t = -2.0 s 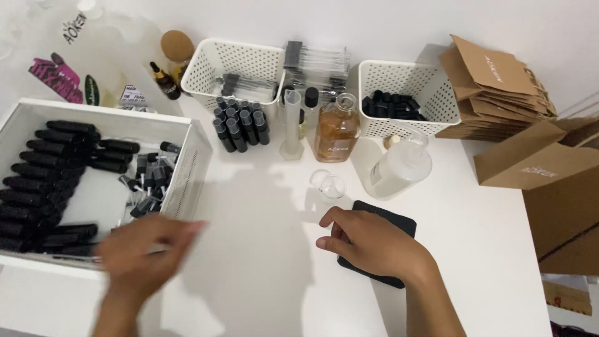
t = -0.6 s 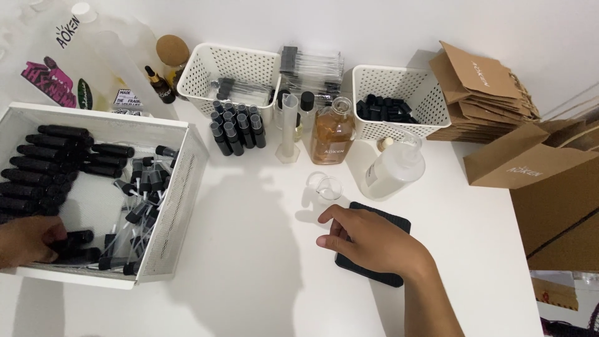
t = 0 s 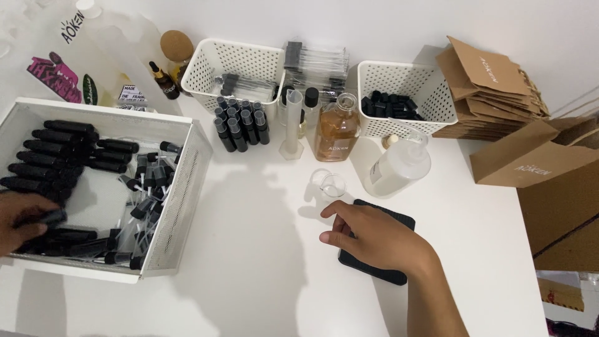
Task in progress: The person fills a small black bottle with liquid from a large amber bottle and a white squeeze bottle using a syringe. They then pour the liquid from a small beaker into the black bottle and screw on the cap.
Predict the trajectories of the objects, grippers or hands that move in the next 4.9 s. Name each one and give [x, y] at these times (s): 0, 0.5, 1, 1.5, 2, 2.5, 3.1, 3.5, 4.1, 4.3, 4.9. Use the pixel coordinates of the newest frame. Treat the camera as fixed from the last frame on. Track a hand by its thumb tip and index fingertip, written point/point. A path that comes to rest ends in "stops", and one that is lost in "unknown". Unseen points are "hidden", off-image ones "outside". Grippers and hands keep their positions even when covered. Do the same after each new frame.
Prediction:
small black bottle: [47, 219] [146, 187] [250, 202] [245, 194] [232, 188] stops
black spray cap with dip tube: hidden hidden hidden hidden hidden hidden hidden [132, 195] [124, 200] [162, 214] hidden
left hand: [47, 226]/[60, 209] [153, 212]/[152, 181] [256, 213]/[261, 202] [255, 201]/[255, 189] [241, 204]/[209, 176] [140, 201]/[132, 191] [129, 213]/[138, 206] [131, 203]/[137, 197] [85, 163]/[113, 149] [146, 169]/[160, 158] [207, 220]/[212, 211]
right hand: [324, 235]/[325, 221] [325, 234]/[326, 220] [345, 223]/[345, 210] [349, 221]/[349, 207] [348, 221]/[351, 205] [352, 221]/[350, 211] [346, 222]/[345, 212] [346, 223]/[345, 213] [346, 224]/[344, 212] [346, 223]/[344, 212] [347, 222]/[348, 205]

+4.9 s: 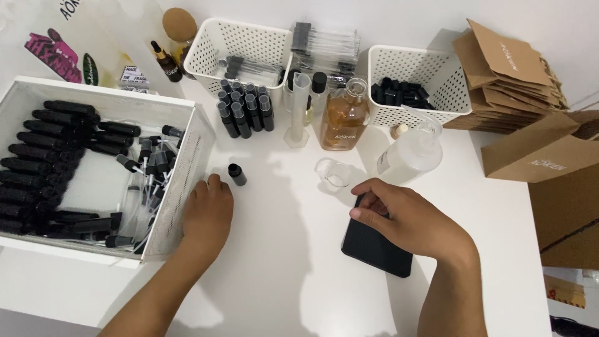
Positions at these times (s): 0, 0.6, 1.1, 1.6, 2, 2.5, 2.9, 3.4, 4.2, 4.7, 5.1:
small glass beaker: [337, 176] [337, 176] [365, 197] stops
translucent graduated cylinder: [299, 110] [299, 110] [299, 110] [299, 110] [299, 110] [299, 110] [299, 110] [299, 110] [299, 110] [302, 110] [301, 168]
left hand: [211, 207]/[216, 198] [203, 212]/[206, 192] [283, 216]/[286, 205] [294, 198]/[294, 186] [306, 242]/[284, 194] [318, 257]/[304, 215] [320, 256]/[306, 218] [310, 243]/[319, 228] [269, 140]/[279, 147] [305, 137]/[295, 119] [302, 182]/[301, 170]
right hand: [356, 213]/[357, 195] [349, 202]/[346, 183] [367, 215]/[371, 203] [372, 207]/[374, 199] [376, 203]/[375, 206] [374, 202]/[374, 209] [374, 202]/[372, 204] [377, 201]/[377, 196] [377, 202]/[382, 190] [377, 204]/[378, 191] [351, 185]/[352, 157]

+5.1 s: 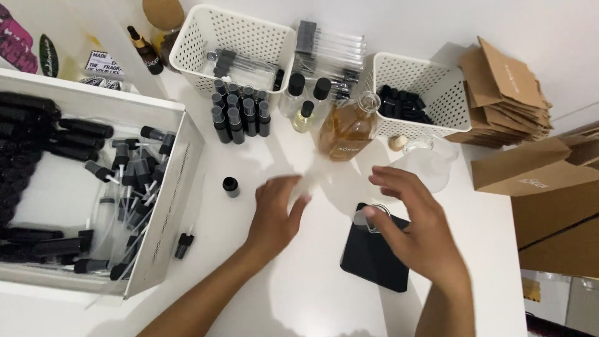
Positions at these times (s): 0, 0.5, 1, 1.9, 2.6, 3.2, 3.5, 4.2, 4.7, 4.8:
translucent graduated cylinder: [307, 183] [297, 201] [296, 201] [296, 198] [294, 196] [297, 199] [298, 202] stops
large amber glass bottle: [349, 128] [349, 128] [349, 133] [341, 172] [394, 214] [366, 233] [363, 228] [361, 221] stops
left hand: [306, 196]/[303, 181] [294, 215]/[290, 201] [293, 215]/[289, 199] [291, 214]/[288, 197] [286, 213]/[286, 197] [286, 215]/[288, 199] [288, 218]/[289, 201] [289, 219]/[293, 205] stops
right hand: [369, 209]/[370, 179] [338, 153]/[392, 106] [326, 149]/[369, 107] [314, 198]/[354, 153] [395, 248]/[424, 180] [354, 266]/[373, 206] [350, 264]/[357, 205] [352, 259]/[342, 200] [354, 262]/[340, 202] [355, 263]/[341, 202]

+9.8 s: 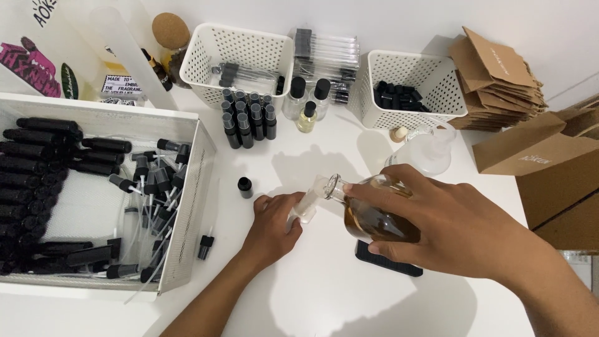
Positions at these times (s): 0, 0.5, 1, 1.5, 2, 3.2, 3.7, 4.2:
large amber glass bottle: [378, 210] [378, 210] [377, 209] [378, 209] [378, 210] [347, 220] [345, 180] [343, 146]
left hand: [295, 222]/[304, 200] [294, 223]/[305, 199] [294, 223]/[305, 200] [294, 221]/[305, 199] [294, 222]/[305, 199] [294, 220]/[298, 195] [295, 218]/[294, 188] [295, 217]/[295, 188]
right hand: [376, 246]/[348, 193] [379, 247]/[348, 192] [380, 248]/[349, 192] [378, 247]/[347, 192] [379, 247]/[350, 192] [334, 254]/[372, 193] [326, 193]/[370, 146] [322, 158]/[362, 120]

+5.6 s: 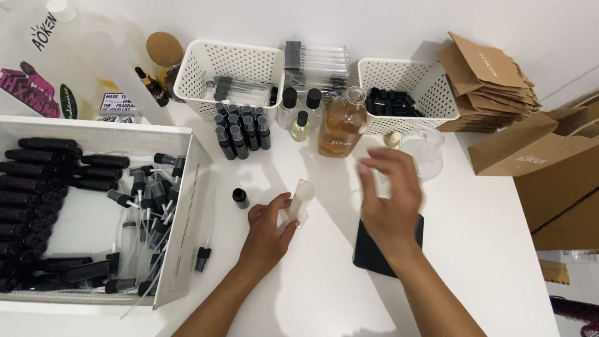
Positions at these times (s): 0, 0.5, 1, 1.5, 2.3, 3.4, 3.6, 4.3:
white squeeze bottle: [421, 159] [421, 159] [416, 165] [421, 167] [411, 221] stops
left hand: [293, 227]/[287, 199] [278, 211]/[276, 216] [266, 214]/[271, 238] [294, 226]/[287, 203] [308, 227]/[298, 212] [303, 225]/[298, 213] stops
right hand: [361, 164]/[363, 163] [414, 175]/[459, 155] [384, 179]/[435, 154] [392, 176]/[439, 154] [393, 255]/[423, 189] [388, 258]/[425, 194] stops

